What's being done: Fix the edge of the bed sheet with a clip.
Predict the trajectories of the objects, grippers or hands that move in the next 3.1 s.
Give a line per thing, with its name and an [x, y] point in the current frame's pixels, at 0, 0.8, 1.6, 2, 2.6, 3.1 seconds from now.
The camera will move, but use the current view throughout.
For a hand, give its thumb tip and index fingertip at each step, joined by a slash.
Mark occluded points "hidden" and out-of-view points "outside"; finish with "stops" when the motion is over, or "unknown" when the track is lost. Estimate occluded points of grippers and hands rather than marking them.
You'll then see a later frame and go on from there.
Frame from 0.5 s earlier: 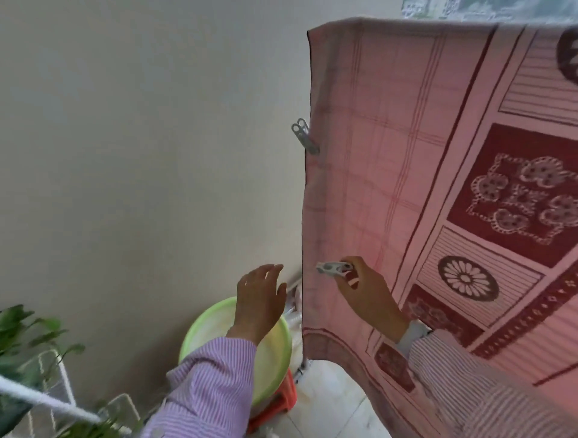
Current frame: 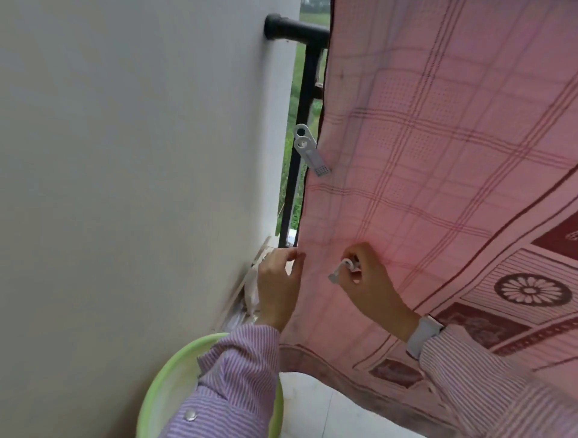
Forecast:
gray plastic clip: [344, 269] [337, 254] [315, 275] [300, 289] [274, 271] [284, 275]
pink patterned bed sheet: [443, 199] [448, 211] [438, 217] [437, 229] [431, 220] [430, 225]
left hand: [303, 253]/[301, 255] [297, 261]/[292, 246] [299, 265]/[300, 258] [294, 279]/[290, 280] [284, 284]/[283, 290] [284, 285]/[282, 287]
right hand: [340, 265]/[344, 262] [320, 248]/[325, 256] [310, 268]/[299, 241] [288, 297]/[286, 273] [273, 270]/[270, 260] [281, 266]/[281, 261]

